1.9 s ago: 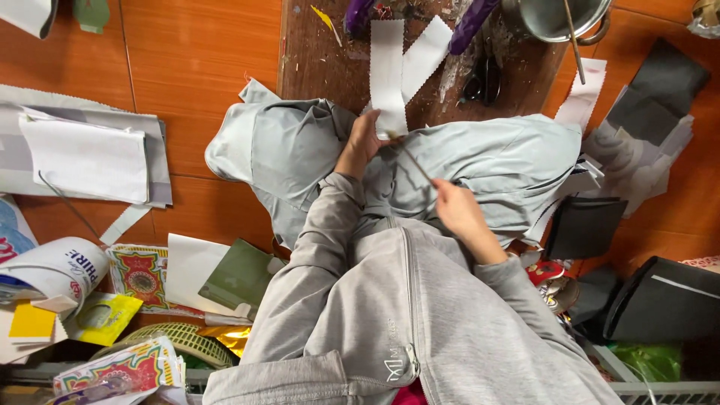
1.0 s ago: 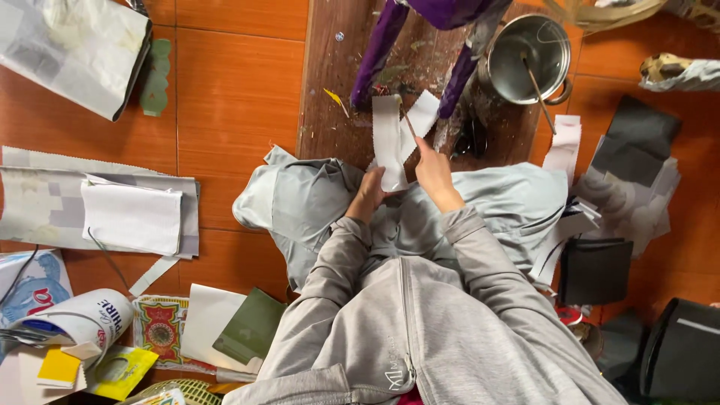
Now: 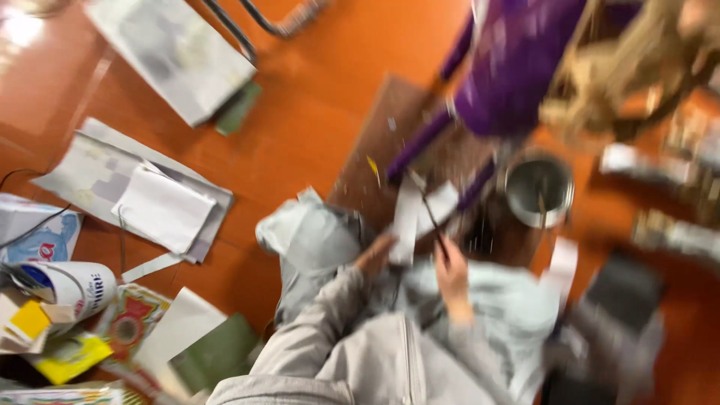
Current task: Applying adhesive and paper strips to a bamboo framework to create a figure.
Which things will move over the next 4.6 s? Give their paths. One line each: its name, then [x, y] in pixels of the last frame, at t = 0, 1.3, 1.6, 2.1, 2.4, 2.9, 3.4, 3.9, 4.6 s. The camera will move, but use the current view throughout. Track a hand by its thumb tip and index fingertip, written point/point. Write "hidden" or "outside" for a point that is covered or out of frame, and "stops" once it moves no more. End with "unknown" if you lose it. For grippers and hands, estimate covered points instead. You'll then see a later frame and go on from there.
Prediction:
wooden glue stick: [430, 214] hidden [523, 223] [523, 223] hidden hidden hidden hidden hidden
purple paper strip with white back: [406, 219] [435, 205] [502, 145] [523, 14] [524, 20] [526, 32] [538, 34] [527, 55] hidden
left hand: [394, 238]/[403, 235] [429, 214]/[430, 192] [396, 130]/[401, 134] outside outside outside outside outside [393, 134]/[390, 128]
right hand: [437, 247]/[443, 235] [467, 205]/[465, 198] [578, 139]/[580, 129] [632, 12]/[623, 9] outside outside [626, 21]/outside [597, 21]/outside [515, 179]/[525, 172]

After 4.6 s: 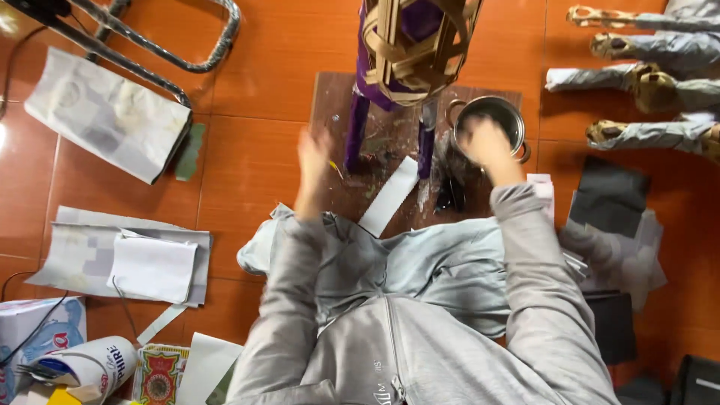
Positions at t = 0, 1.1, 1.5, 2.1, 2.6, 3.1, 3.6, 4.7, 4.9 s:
wooden glue stick: hidden [484, 158] [460, 199] [434, 182] [411, 217] [442, 191] [472, 165] [486, 151] [486, 151]
purple paper strip with white back: [389, 196] [408, 184] [403, 180] [405, 181] [380, 196] [362, 208] [354, 213] [449, 90] [441, 89]
left hand: [326, 132]/[323, 127] [391, 210]/[390, 209] [390, 212]/[391, 210] [394, 215]/[394, 210] [376, 192]/[387, 188] [371, 187]/[375, 180] [365, 183]/[375, 175] [410, 135]/[389, 106] [422, 141]/[411, 122]
right hand: [462, 136]/[470, 126] [490, 177]/[480, 177] [468, 219]/[463, 214] [447, 207]/[440, 193] [427, 254]/[424, 233] unknown

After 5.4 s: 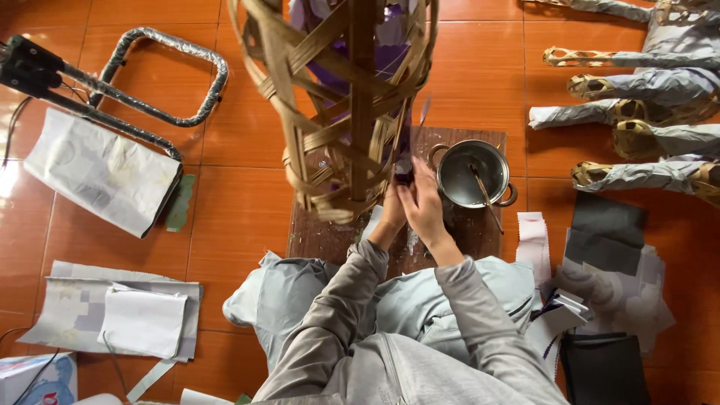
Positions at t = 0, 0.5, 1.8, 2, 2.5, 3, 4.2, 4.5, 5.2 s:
purple paper strip with white back: [407, 158] [401, 170] [411, 167] [387, 186] [401, 182] [402, 164] [406, 163] [388, 171] [413, 175]
left hand: [415, 180]/[403, 159] [388, 178]/[385, 167] [422, 172]/[421, 167] [413, 174]/[414, 168] [424, 177]/[417, 157] [423, 160]/[413, 132] [430, 158]/[426, 152] [400, 156]/[394, 149] [375, 251]/[356, 236]
right hand: [406, 182]/[415, 161] [392, 175]/[393, 159] [429, 164]/[429, 158] [390, 193]/[393, 170] [397, 164]/[393, 152] [401, 160]/[404, 146] [404, 165]/[408, 169] [396, 177]/[402, 171] [455, 212]/[464, 194]

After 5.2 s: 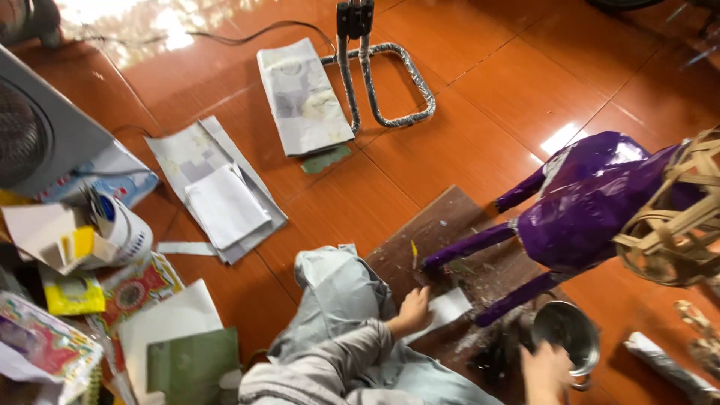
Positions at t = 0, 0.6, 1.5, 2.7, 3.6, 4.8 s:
wooden glue stick: [552, 346] [557, 358] [540, 350] [473, 309] [464, 348] hidden
left hand: [433, 312]/[429, 287] [412, 311]/[413, 302] [413, 316]/[412, 309] [418, 331]/[422, 332] [419, 322]/[427, 329] [433, 314]/[444, 310]
right hand: [519, 346]/[538, 342] [553, 382]/[560, 378] [520, 376]/[519, 368] [457, 347]/[467, 327] [456, 389]/[459, 375] unknown

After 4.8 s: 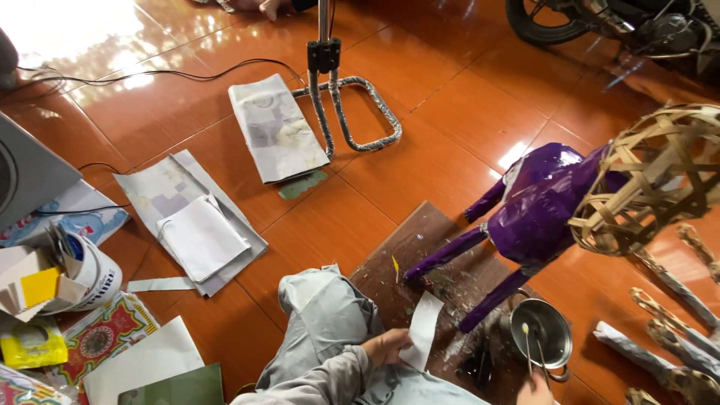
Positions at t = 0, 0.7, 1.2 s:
purple paper strip with white back: [422, 331] [449, 352] [518, 272]
left hand: [418, 339]/[428, 335] [434, 344]/[452, 337] [487, 260]/[505, 261]

